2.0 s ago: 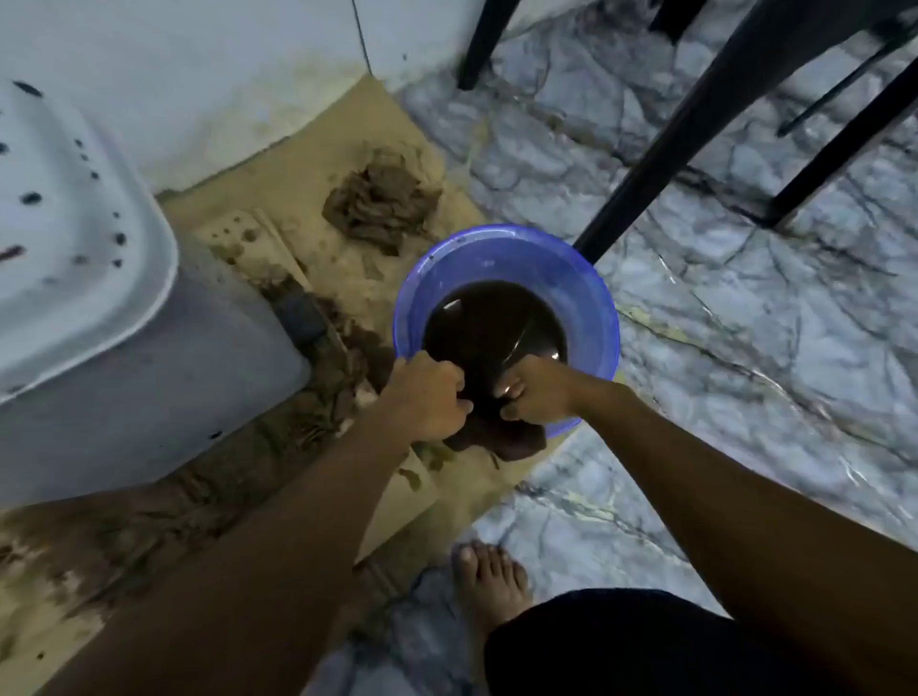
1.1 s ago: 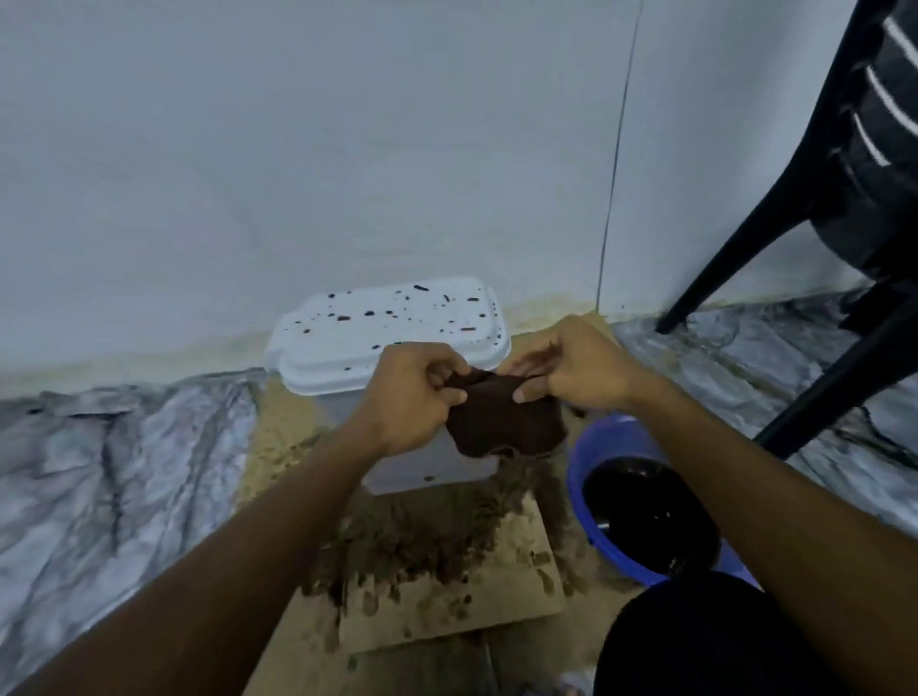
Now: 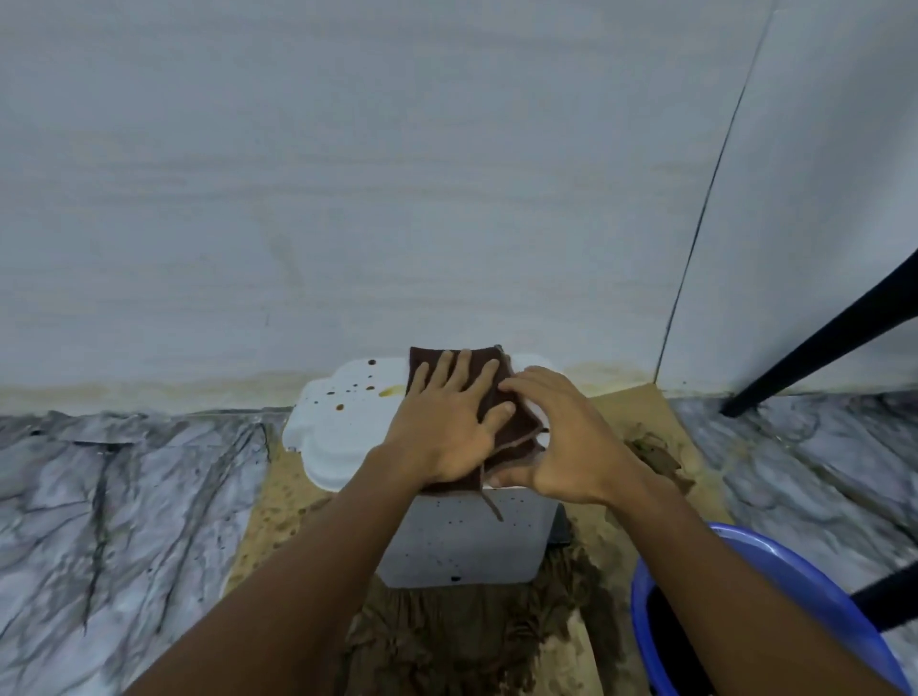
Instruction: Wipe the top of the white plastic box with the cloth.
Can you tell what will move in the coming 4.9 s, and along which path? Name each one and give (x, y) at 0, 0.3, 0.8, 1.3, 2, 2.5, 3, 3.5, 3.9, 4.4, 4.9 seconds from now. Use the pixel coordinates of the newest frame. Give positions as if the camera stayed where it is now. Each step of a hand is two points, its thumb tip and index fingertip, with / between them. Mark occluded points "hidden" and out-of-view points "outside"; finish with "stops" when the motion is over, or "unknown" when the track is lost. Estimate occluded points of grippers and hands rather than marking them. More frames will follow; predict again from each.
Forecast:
dark brown cloth: (466, 413) (392, 414) (387, 428) (411, 427) (358, 415) (340, 425) (368, 419) (401, 408) (456, 427) (498, 424) (529, 424)
white plastic lidded bin: (438, 466) (445, 463) (443, 463) (444, 465) (446, 464) (456, 467) (454, 468) (448, 462) (441, 465) stops
left hand: (507, 399)/(494, 352) (423, 393)/(408, 352) (410, 407)/(403, 364) (439, 419)/(436, 372) (386, 388)/(371, 350) (354, 398)/(338, 362) (396, 393)/(377, 357) (434, 381)/(420, 343) (484, 416)/(483, 370) (532, 412)/(533, 367) (569, 419)/(567, 369)
right hand: (482, 478)/(501, 377) (485, 473)/(497, 383) (484, 476)/(495, 388) (483, 476)/(495, 389) (481, 471)/(487, 388) (462, 477)/(455, 401) (464, 480)/(457, 404) (470, 477)/(469, 390) (526, 479)/(532, 392) (539, 481)/(547, 396) (539, 485)/(556, 371)

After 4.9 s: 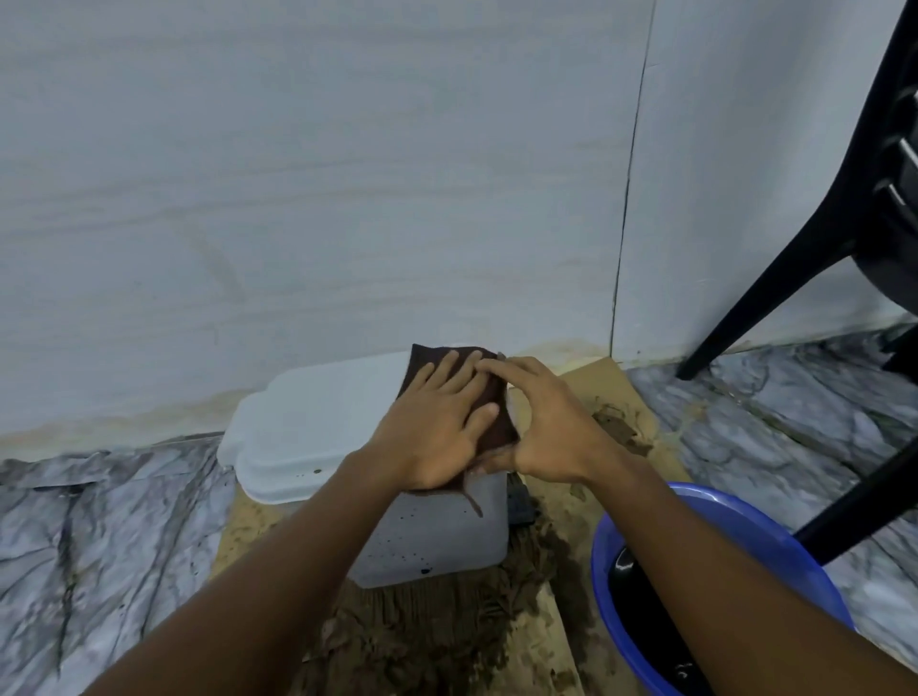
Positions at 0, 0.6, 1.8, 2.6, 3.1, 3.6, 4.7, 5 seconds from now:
dark brown cloth: (456, 410) (447, 416) (391, 435) (285, 447) (403, 423) (412, 431) (388, 435) (388, 436)
white plastic lidded bin: (394, 459) (390, 462) (376, 469) (383, 467) (384, 465) (381, 467) (385, 462) (388, 463)
left hand: (491, 401)/(490, 353) (477, 407)/(476, 358) (422, 441)/(417, 388) (313, 452)/(316, 396) (439, 431)/(432, 372) (448, 442)/(438, 381) (431, 451)/(413, 384) (420, 455)/(415, 388)
right hand: (465, 467)/(477, 356) (472, 465)/(478, 361) (446, 463)/(439, 389) (449, 462)/(435, 392) (476, 458)/(462, 385) (482, 461)/(464, 388) (477, 459)/(468, 387) (475, 465)/(467, 391)

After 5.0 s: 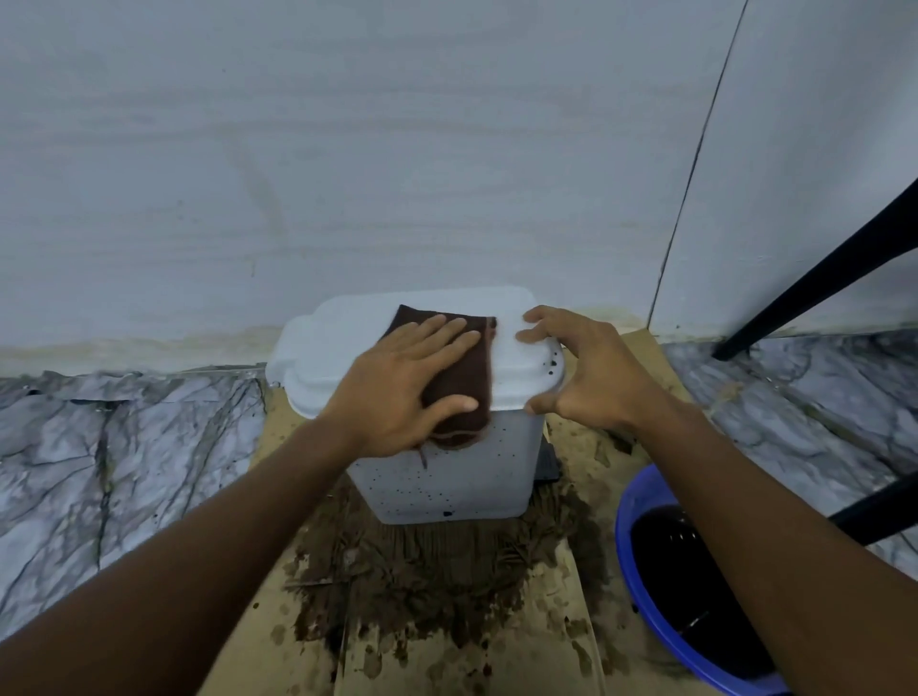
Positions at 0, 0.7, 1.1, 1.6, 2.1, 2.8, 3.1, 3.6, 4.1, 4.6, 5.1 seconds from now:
dark brown cloth: (439, 373) (345, 373) (410, 375) (286, 394) (429, 363) (399, 367) (383, 351) (395, 362) (379, 380) (352, 383) (449, 377)
left hand: (472, 394)/(469, 329) (374, 380)/(374, 325) (446, 373)/(431, 322) (287, 382)/(295, 333) (479, 372)/(478, 315) (441, 372)/(426, 314) (425, 319)/(402, 285) (432, 335)/(422, 294) (426, 395)/(410, 330) (398, 406)/(386, 335) (502, 396)/(479, 327)
right hand: (524, 411)/(521, 337) (522, 411)/(516, 335) (522, 410)/(513, 336) (481, 414)/(473, 327) (492, 411)/(498, 311) (505, 412)/(505, 318) (505, 408)/(508, 315) (506, 409)/(508, 319) (498, 414)/(498, 318) (506, 416)/(496, 322) (516, 413)/(503, 315)

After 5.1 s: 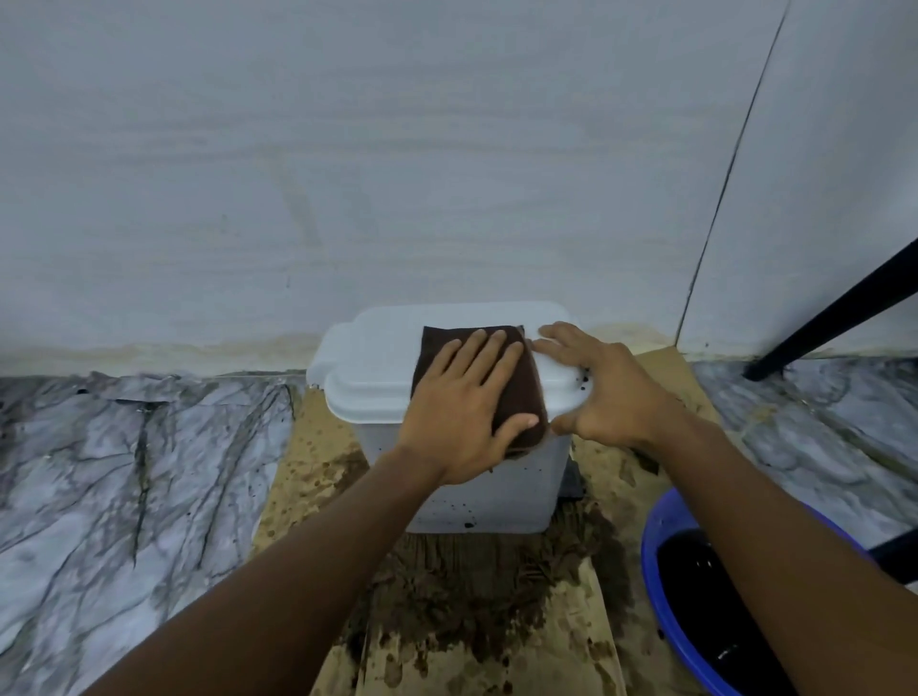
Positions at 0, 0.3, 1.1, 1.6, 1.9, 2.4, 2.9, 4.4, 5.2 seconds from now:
dark brown cloth: (479, 389) (411, 393) (369, 354) (383, 405) (398, 401) (427, 387) (424, 388) (387, 440) (408, 447)
white plastic lidded bin: (462, 413) (456, 414) (442, 411) (433, 431) (437, 433) (453, 422) (448, 417) (418, 436) (426, 433)
left hand: (531, 410)/(510, 342) (450, 425)/(446, 349) (372, 397)/(402, 325) (423, 408)/(425, 350) (443, 401)/(444, 349) (471, 402)/(481, 349) (471, 375)/(464, 330) (435, 455)/(436, 379) (449, 456)/(441, 378)
right hand: (544, 427)/(533, 330) (530, 431)/(526, 333) (483, 434)/(494, 358) (474, 380)/(459, 346) (488, 387)/(473, 353) (521, 400)/(510, 356) (529, 375)/(509, 357) (467, 408)/(475, 375) (481, 398)/(476, 372)

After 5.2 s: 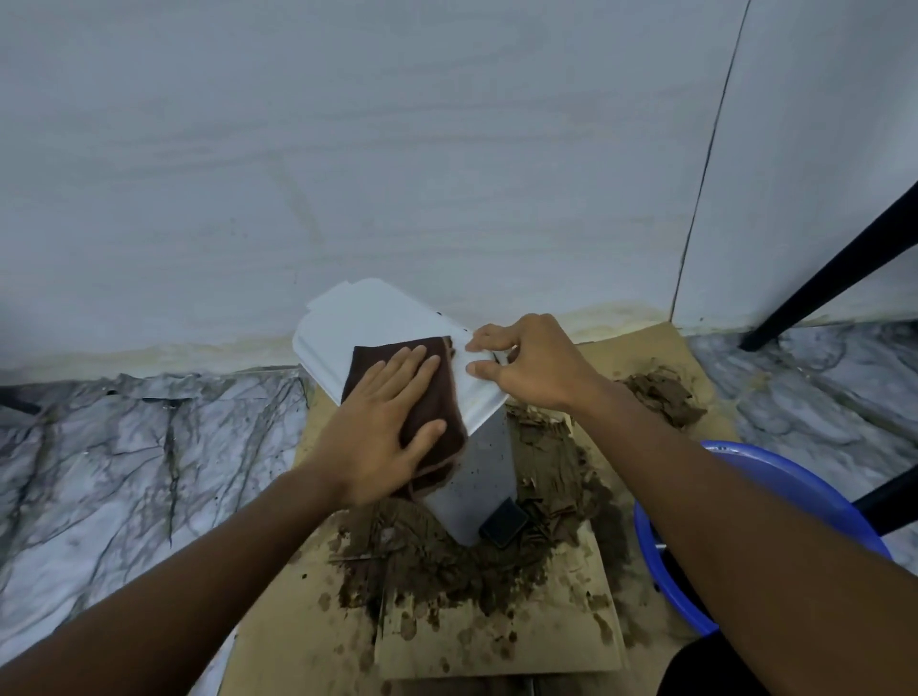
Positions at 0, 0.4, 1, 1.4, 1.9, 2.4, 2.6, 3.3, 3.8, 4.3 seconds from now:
dark brown cloth: (406, 412) (444, 396) (434, 400) (416, 407) (451, 393) (438, 397) (392, 388) (408, 394) (430, 355) (453, 388)
white plastic lidded bin: (423, 402) (431, 397) (429, 394) (420, 395) (430, 394) (432, 394) (429, 397) (439, 399) (467, 382) (466, 387)
left hand: (442, 418)/(433, 351) (490, 379)/(462, 322) (480, 392)/(455, 335) (460, 411)/(442, 346) (498, 379)/(474, 323) (483, 379)/(460, 327) (419, 358)/(393, 324) (441, 379)/(399, 332) (450, 347)/(436, 303) (497, 392)/(478, 332)
right hand: (470, 368)/(466, 345) (501, 362)/(488, 340) (498, 360)/(489, 340) (481, 361)/(481, 342) (498, 347)/(494, 338) (492, 345)/(486, 335) (480, 350)/(473, 339) (497, 382)/(499, 360) (493, 372)/(510, 350) (521, 360)/(509, 350)

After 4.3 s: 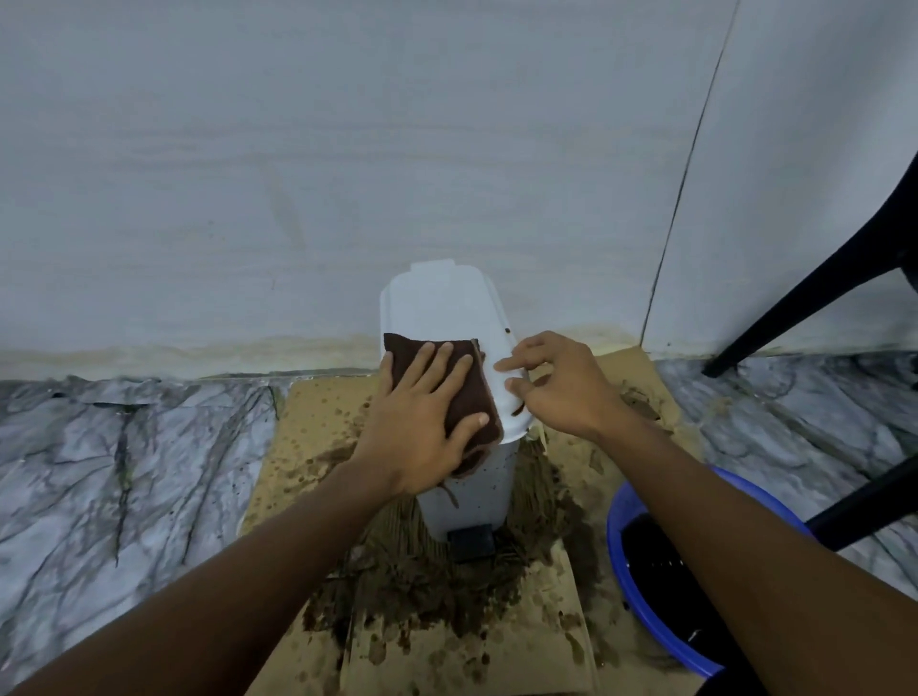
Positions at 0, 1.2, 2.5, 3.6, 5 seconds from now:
dark brown cloth: (439, 402) (422, 408) (387, 399) (412, 391) (397, 381)
white plastic lidded bin: (452, 402) (455, 400) (431, 400) (424, 393) (411, 386)
left hand: (483, 407)/(466, 348) (467, 436)/(447, 359) (412, 403)/(389, 347) (471, 379)/(442, 330) (455, 396)/(432, 343)
right hand: (507, 376)/(495, 367) (495, 372)/(486, 361) (443, 372)/(447, 355) (434, 309)/(423, 290) (437, 304)/(435, 283)

